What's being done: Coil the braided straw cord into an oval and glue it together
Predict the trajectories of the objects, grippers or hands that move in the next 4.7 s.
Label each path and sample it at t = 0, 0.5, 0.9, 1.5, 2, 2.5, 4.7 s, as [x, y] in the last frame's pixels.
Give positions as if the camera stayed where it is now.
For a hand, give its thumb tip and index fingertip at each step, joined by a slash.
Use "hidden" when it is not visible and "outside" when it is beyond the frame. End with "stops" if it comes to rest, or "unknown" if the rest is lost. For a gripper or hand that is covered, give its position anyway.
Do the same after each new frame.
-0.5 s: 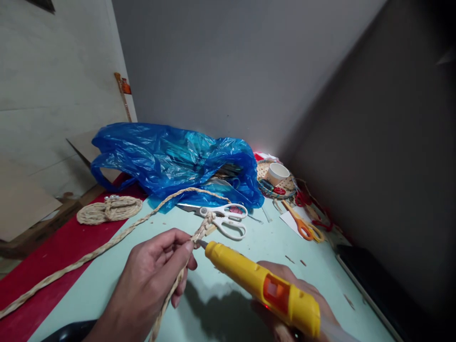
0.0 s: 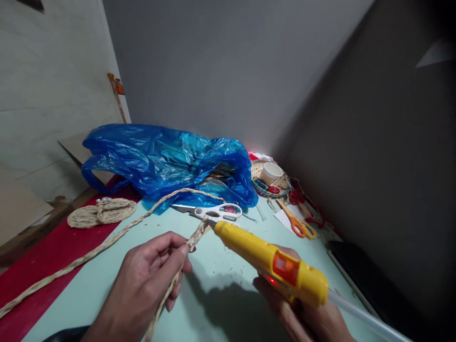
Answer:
yellow hot glue gun: [271, 259] [247, 265] [254, 233] [247, 260] [239, 255] stops
braided straw cord: [196, 236] [190, 233] [184, 230] [206, 250] [228, 273] [235, 261] [235, 294]
left hand: [199, 240]/[191, 257] [195, 236]/[188, 257] [191, 238]/[182, 242] [209, 258]/[199, 261] [225, 273]/[216, 273] [231, 281]/[222, 288] [211, 305]/[223, 304]
right hand: [264, 285]/[252, 273] [249, 295]/[239, 276] [258, 241]/[246, 284] [262, 248]/[267, 266] [251, 277]/[236, 269] [260, 271]/[251, 260] [245, 314]/[232, 275]

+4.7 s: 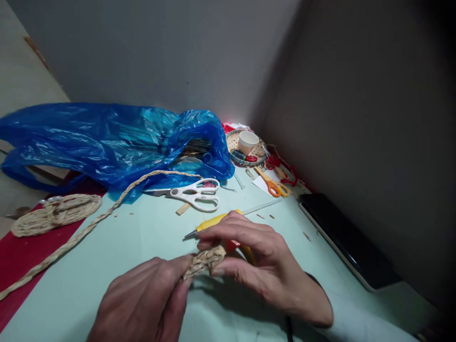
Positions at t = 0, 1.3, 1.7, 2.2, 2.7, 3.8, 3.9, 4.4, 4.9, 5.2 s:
braided straw cord: [204, 260] [210, 246] [214, 238] [221, 228] [205, 251] [181, 247] [176, 247] [180, 252] [182, 266] [190, 268]
left hand: [183, 275]/[196, 271] [180, 258]/[190, 248] [181, 257]/[192, 249] [202, 256]/[202, 262] [211, 264]/[203, 248] [175, 222]/[183, 218] [177, 224]/[183, 218] [177, 232]/[186, 217] [185, 237]/[190, 209] [190, 244]/[197, 216]
right hand: [208, 276]/[197, 245] [216, 254]/[211, 240] [217, 241]/[215, 236] [222, 231]/[222, 227] [227, 272]/[206, 251] [217, 242]/[227, 255] [222, 235]/[230, 253] [223, 241]/[226, 256] [187, 223]/[176, 214] [184, 256]/[190, 247]

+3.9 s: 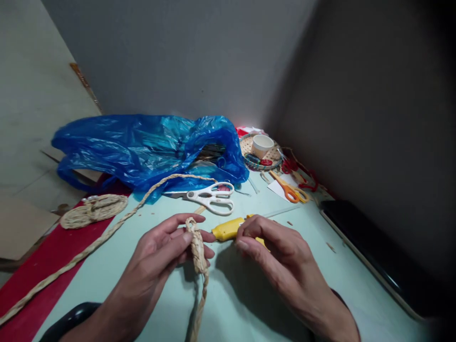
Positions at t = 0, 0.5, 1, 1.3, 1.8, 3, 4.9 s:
braided straw cord: [197, 247] [201, 252] [204, 265] [212, 268] [229, 236] [224, 239] [206, 246]
left hand: [198, 225]/[202, 220] [199, 233]/[206, 219] [206, 238]/[209, 211] [211, 244]/[216, 219] [233, 276]/[227, 274] [225, 262]/[215, 278] unknown
right hand: [242, 238]/[250, 257] [242, 245]/[246, 260] [209, 225]/[198, 216] [209, 254]/[211, 247] [230, 223]/[231, 217] [230, 229]/[232, 213] [221, 231]/[206, 232]

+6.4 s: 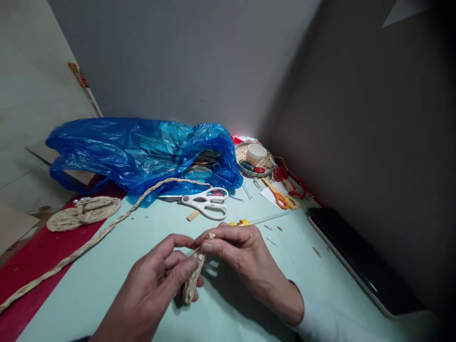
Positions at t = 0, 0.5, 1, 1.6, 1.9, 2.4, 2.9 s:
braided straw cord: [195, 270] [197, 264] [239, 272] [224, 223] [225, 223] [228, 217] [213, 209]
left hand: [199, 248]/[196, 250] [201, 253]/[196, 265] [193, 249]/[185, 261] [213, 262]/[205, 275] [205, 261]/[196, 291] [208, 264]/[207, 265] [189, 245]/[184, 266]
right hand: [199, 240]/[193, 253] [201, 241]/[189, 252] [216, 245]/[205, 250] [226, 207]/[231, 220] [227, 206]/[234, 218] [230, 203]/[237, 216] [240, 202]/[241, 206]

